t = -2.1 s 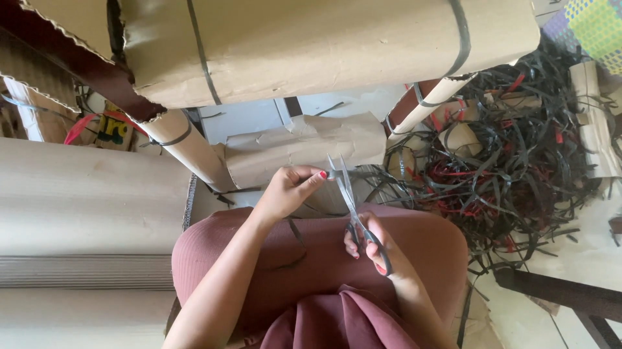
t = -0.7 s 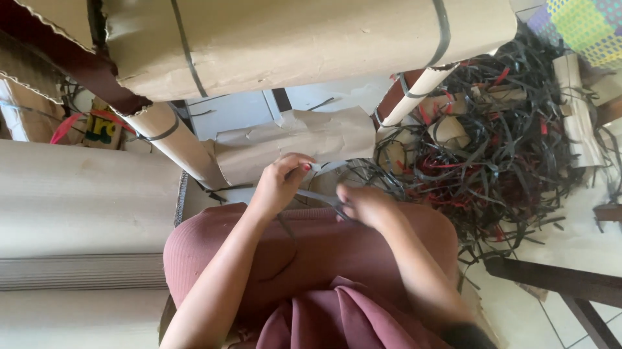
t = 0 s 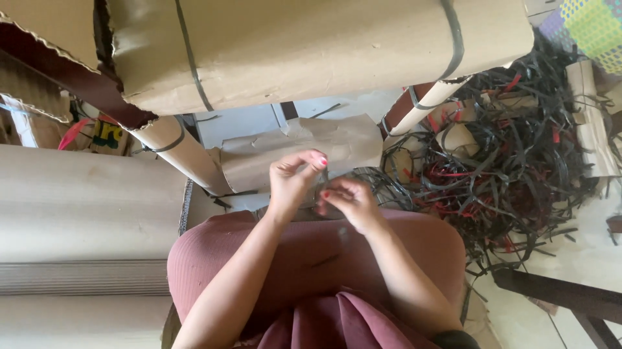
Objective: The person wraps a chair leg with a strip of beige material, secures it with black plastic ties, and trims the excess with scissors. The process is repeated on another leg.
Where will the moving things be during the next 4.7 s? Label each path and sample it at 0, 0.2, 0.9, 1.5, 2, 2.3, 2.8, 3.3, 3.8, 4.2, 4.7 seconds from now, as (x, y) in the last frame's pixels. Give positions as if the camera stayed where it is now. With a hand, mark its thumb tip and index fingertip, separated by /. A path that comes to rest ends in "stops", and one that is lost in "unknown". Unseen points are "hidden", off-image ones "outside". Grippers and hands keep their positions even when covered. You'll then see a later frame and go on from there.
black plastic tie: (324, 180) (334, 175) (359, 167) (340, 164) (346, 158) (364, 119) (360, 146) stops
left hand: (327, 157)/(323, 157) (309, 146)/(307, 152) (337, 134)/(339, 138) (350, 142)/(347, 137) (359, 122)/(363, 123) (362, 124)/(362, 126) (361, 138)/(366, 137) (362, 146)/(368, 141) (358, 142)/(359, 132) (361, 140)/(353, 147) (359, 125)/(365, 136)
right hand: (314, 194)/(319, 194) (349, 191)/(349, 192) (358, 174)/(357, 181) (345, 138)/(343, 139) (341, 136)/(347, 143) (343, 139)/(345, 142) (360, 147)/(362, 151) (370, 139)/(378, 141) (362, 147)/(360, 144) (363, 150)/(362, 144) (366, 157)/(365, 155)

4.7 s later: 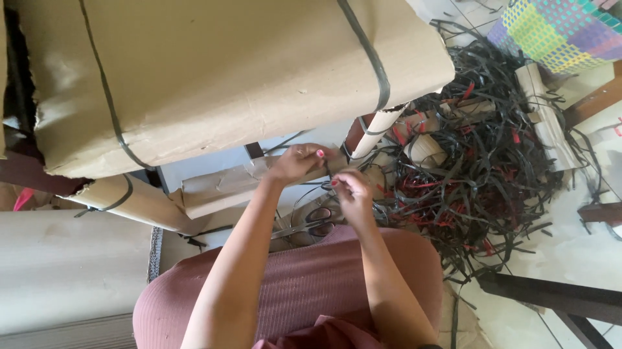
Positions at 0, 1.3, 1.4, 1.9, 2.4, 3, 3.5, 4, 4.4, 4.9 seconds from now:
left hand: (322, 151)/(330, 161) (330, 176)/(331, 174) (329, 175)/(332, 174) (325, 179)/(324, 146) (326, 177)/(319, 151) (323, 173)/(331, 144) (330, 179)/(327, 170) (324, 165)/(322, 166) (317, 155)/(318, 160) (315, 230)/(316, 203)
right hand: (334, 181)/(332, 180) (334, 175)/(339, 178) (329, 176)/(334, 180) (329, 165)/(340, 164) (333, 173)/(331, 167) (325, 180)/(324, 175) (332, 176)/(328, 176) (332, 180)/(339, 174) (329, 184)/(336, 185) (316, 219)/(316, 212)

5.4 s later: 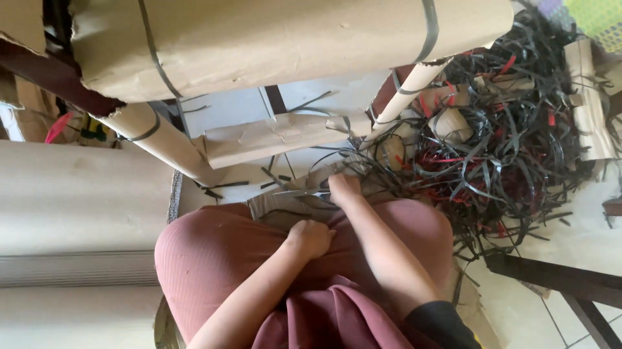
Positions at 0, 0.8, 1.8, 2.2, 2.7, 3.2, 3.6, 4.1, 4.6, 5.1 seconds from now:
black-handled scissors: (313, 193) (366, 181) (356, 165) (358, 165) (401, 165) (390, 172) (378, 168) (367, 159) (370, 159) (383, 165)
left hand: (335, 229)/(321, 239) (329, 131)/(326, 130) (328, 134)/(331, 135) (327, 136)/(329, 137) (356, 151)/(355, 128) (338, 127)/(339, 126) (339, 130)/(338, 129) (340, 128)/(339, 127) (337, 127)/(338, 127) (346, 144)/(343, 135)
right hand: (333, 195)/(335, 188) (368, 202)/(382, 218) (358, 171)/(359, 201) (371, 168)/(357, 200) (407, 179)/(382, 198) (401, 177)/(378, 214) (393, 169)/(370, 207) (380, 159)/(368, 195) (389, 157)/(373, 191) (379, 187)/(387, 206)

